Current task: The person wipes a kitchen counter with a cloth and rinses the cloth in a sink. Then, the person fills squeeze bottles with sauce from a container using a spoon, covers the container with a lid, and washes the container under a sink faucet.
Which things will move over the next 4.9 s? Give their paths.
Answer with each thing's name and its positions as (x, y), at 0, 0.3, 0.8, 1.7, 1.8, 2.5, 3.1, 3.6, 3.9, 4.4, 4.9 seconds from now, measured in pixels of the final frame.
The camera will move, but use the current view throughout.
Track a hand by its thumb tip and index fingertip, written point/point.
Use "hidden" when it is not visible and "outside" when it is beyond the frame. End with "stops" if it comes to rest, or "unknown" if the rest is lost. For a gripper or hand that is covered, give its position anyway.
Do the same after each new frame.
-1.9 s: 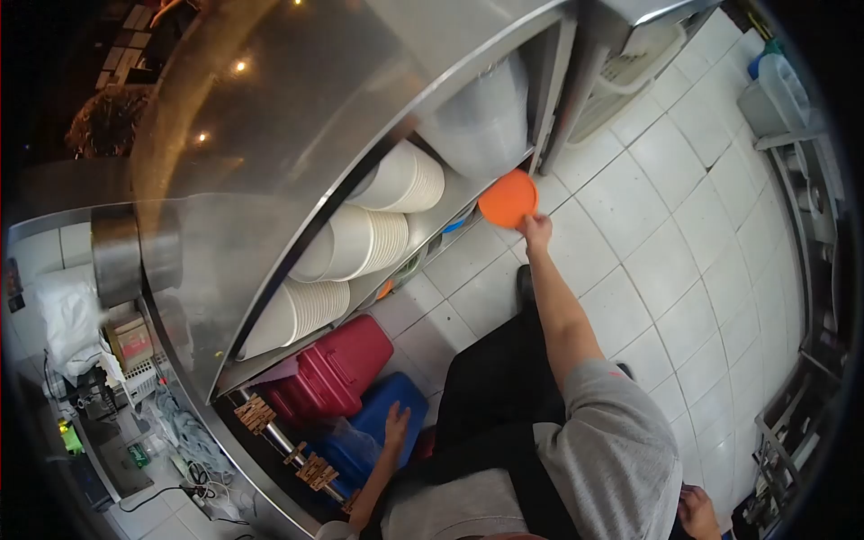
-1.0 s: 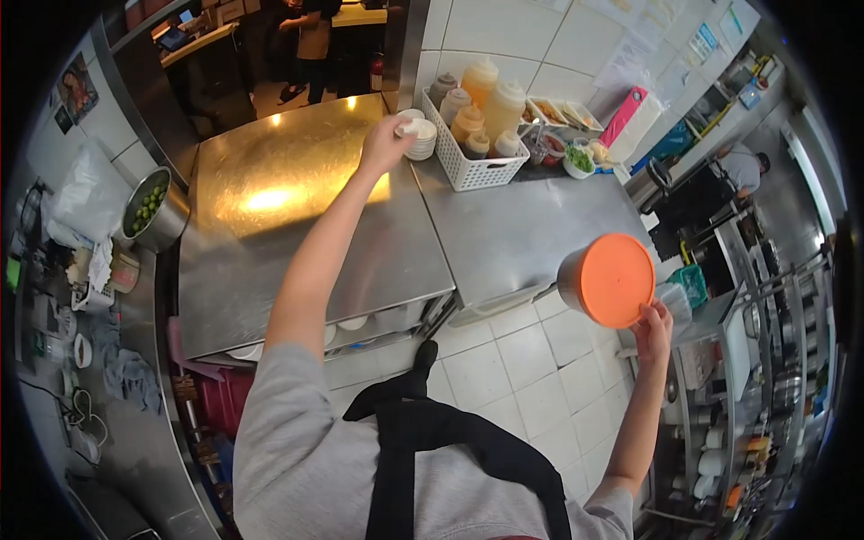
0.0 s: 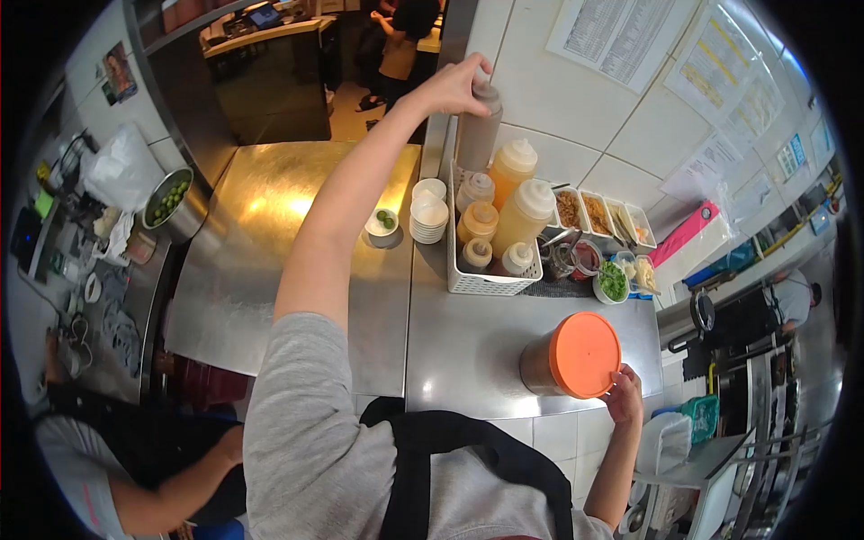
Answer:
large clear plastic sauce container: (552, 363) (552, 361) (547, 348) (530, 363) stops
round orange lid: (587, 354) (588, 352) (577, 332) (557, 347) stops
translucent squeeze bottle for brown sauce: (477, 135) (473, 126) (440, 278) (445, 354) (445, 354) (460, 363) (486, 366) (485, 363) (481, 365) (484, 367) (499, 390)
squeeze bottle nozzle cap: (485, 94) (476, 73) (436, 226) (441, 310) (441, 310) (450, 330) (477, 342) (483, 338) (482, 352) (478, 341) (513, 352)
left hand: (485, 109)/(485, 72) (479, 89)/(471, 44) (441, 241)/(435, 196) (439, 378)/(402, 350) (446, 354)/(399, 323) (470, 344)/(436, 329) (492, 355)/(451, 325) (494, 355)/(452, 326) (495, 357)/(451, 326) (499, 360)/(461, 333) (509, 400)/(492, 348)
right hand: (616, 369)/(613, 363) (618, 363)/(615, 357) (612, 323)/(606, 319) (586, 311)/(582, 305) (541, 311)/(542, 287) (447, 347)/(457, 313) (478, 362)/(455, 325) (474, 368)/(453, 328) (490, 347)/(467, 338) (493, 351)/(466, 323) (533, 361)/(492, 358)

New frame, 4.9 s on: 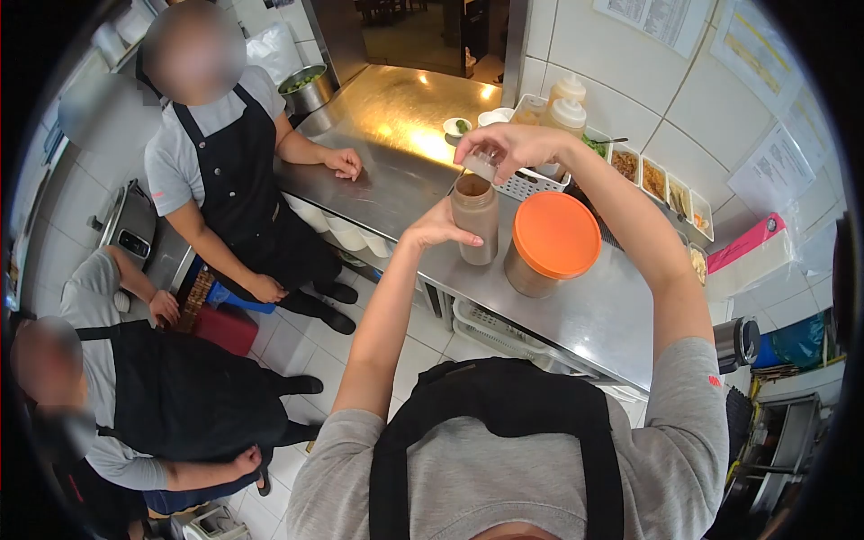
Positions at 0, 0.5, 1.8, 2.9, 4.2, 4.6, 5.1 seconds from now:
large clear plastic sauce container: (536, 267) (536, 267) (533, 271) (374, 314) (393, 288) (389, 288) (392, 279)
round orange lid: (556, 235) (556, 235) (546, 243) (369, 277) (551, 269) stops
squeeze bottle nozzle cap: (482, 163) (644, 226) (627, 292) stops
metal spoon: hidden hidden hidden hidden (416, 296) (409, 297) (415, 274)
left hand: (482, 242)/(487, 197) (498, 242)/(485, 200) (476, 282)/(487, 282) (335, 325)/(368, 275) (329, 307)/(350, 266) (329, 310)/(349, 274) (332, 298)/(353, 265)
right hand: (501, 185)/(464, 162) (646, 236)/(646, 209) (578, 221)/(573, 219) (382, 275)/(410, 268) (450, 280)/(453, 277) (441, 275)/(440, 266) (444, 273)/(442, 267)

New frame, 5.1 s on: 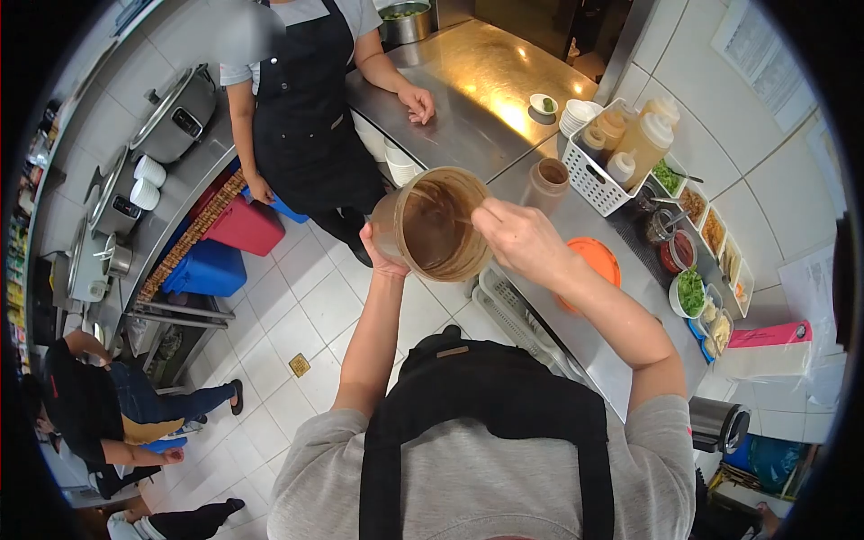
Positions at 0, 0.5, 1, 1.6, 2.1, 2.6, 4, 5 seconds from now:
large clear plastic sauce container: (432, 224) (445, 206) (441, 204) (425, 210) (434, 208) (443, 202) (478, 130) (497, 112)
metal spoon: (459, 220) (451, 231) (468, 181) (449, 244) (476, 197) (468, 230) (548, 133) (569, 131)
left hand: (366, 220)/(398, 196) (377, 198)/(410, 174) (375, 197)/(410, 173) (365, 197)/(406, 174) (376, 195)/(415, 171) (380, 192)/(413, 168) (404, 126)/(436, 102) (430, 85)/(456, 71)
right hand: (488, 231)/(489, 223) (478, 229)/(487, 227) (496, 187)/(506, 185) (468, 240)/(477, 236) (496, 203)/(507, 200) (492, 230)/(501, 231) (581, 133)/(590, 137) (599, 133)/(606, 139)

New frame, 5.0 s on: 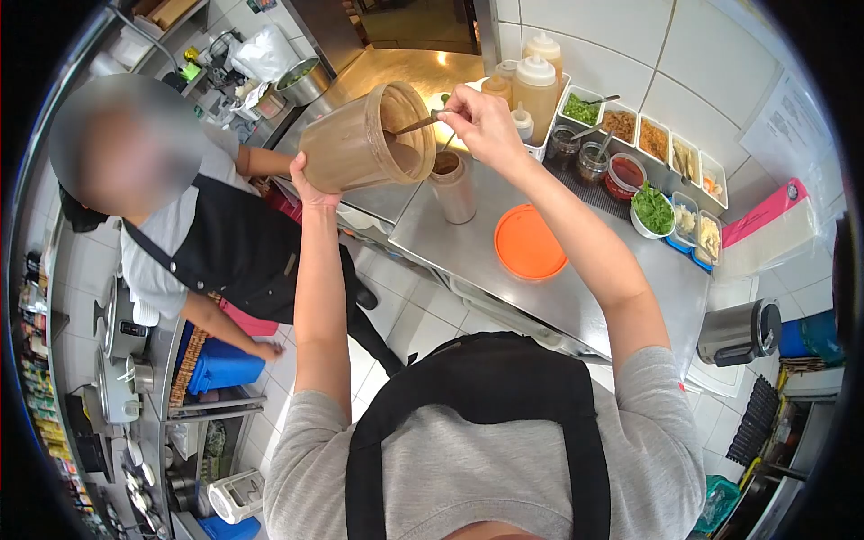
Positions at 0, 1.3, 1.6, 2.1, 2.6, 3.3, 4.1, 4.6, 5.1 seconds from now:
large clear plastic sauce container: (367, 139) (369, 134) (368, 133) (367, 132) (369, 130) (373, 127) (374, 145) (359, 169) (332, 191)
metal spoon: (414, 126) (423, 120) (424, 118) (426, 118) (429, 116) (438, 115) (408, 129) (375, 165) (339, 173)
left hand: (299, 147)/(322, 122) (303, 135)/(325, 106) (303, 132)/(327, 104) (304, 129)/(324, 100) (304, 125)/(325, 95) (308, 117)/(331, 91) (313, 163)/(338, 138) (306, 198)/(328, 165) (277, 214)/(294, 185)
right hand: (442, 111)/(454, 112) (451, 106)/(463, 107) (451, 106)/(464, 107) (454, 105)/(466, 107) (456, 104)/(468, 105) (466, 105)/(477, 107) (437, 106)/(449, 104) (393, 144)/(402, 138) (365, 152)/(372, 146)

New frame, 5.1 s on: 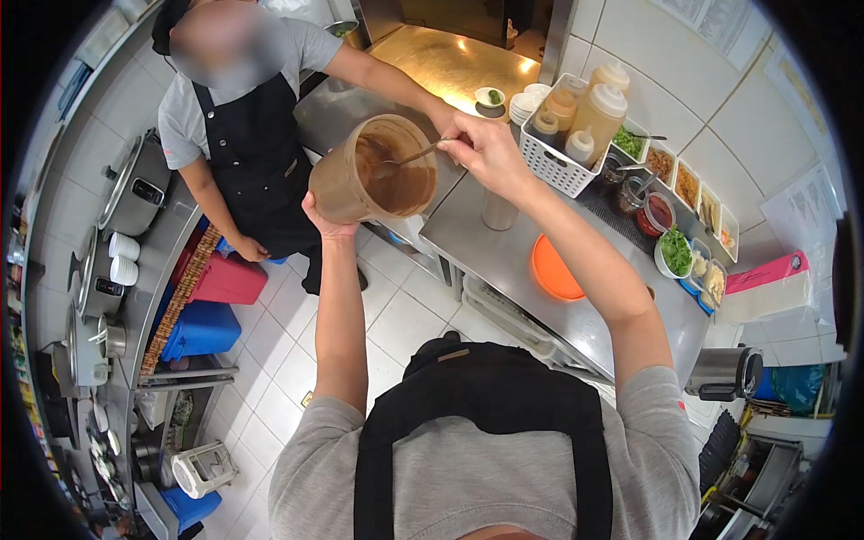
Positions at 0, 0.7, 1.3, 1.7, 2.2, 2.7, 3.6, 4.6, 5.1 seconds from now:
large clear plastic sauce container: (375, 171) (417, 114) (449, 102) (459, 99) (443, 101) (450, 91) (484, 86) (503, 81) (500, 79)
metal spoon: (409, 158) (462, 101) (505, 98) (517, 99) (498, 98) (501, 88) (540, 93) (569, 104) (569, 108)
left hand: (307, 187)/(331, 156) (363, 131)/(373, 110) (392, 105)/(401, 89) (404, 98)/(412, 82) (388, 106)/(400, 96) (395, 94)/(411, 89) (441, 67)/(445, 60) (462, 51)/(469, 44) (459, 49)/(465, 46)
right hand: (446, 142)/(454, 137) (480, 108)/(489, 106) (505, 113)/(513, 114) (514, 116)/(522, 119) (512, 115)/(520, 117) (514, 102)/(521, 103) (533, 112)/(540, 113) (546, 121)/(553, 123) (548, 132)/(556, 133)

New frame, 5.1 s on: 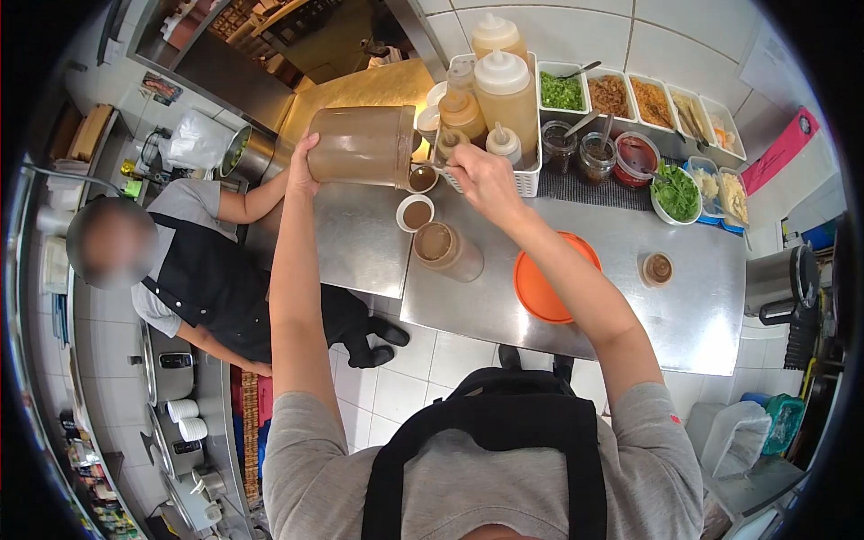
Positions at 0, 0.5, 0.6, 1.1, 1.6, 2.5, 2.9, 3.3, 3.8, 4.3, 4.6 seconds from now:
large clear plastic sauce container: (362, 146) (361, 146) (361, 146) (353, 156) (310, 203) (460, 394) (487, 382) (531, 332) stops
squeeze bottle nozzle cap: (656, 269) (656, 269) (656, 269) (656, 269) (656, 269) (656, 269) (660, 275) (668, 252) (466, 216) (420, 253) (424, 238)
metal spoon: (427, 163) (429, 170) (429, 172) (411, 167) (318, 186) (440, 419) (471, 409) (523, 356) stops
right hand: (450, 165)/(460, 161) (455, 173)/(461, 172) (458, 175)/(464, 174) (446, 161)/(458, 159) (331, 158)/(344, 145) (596, 264)/(609, 253) (661, 289)/(673, 252) (666, 262)/(680, 231) (464, 240)/(443, 176) (430, 270)/(372, 250) (430, 266)/(394, 220)

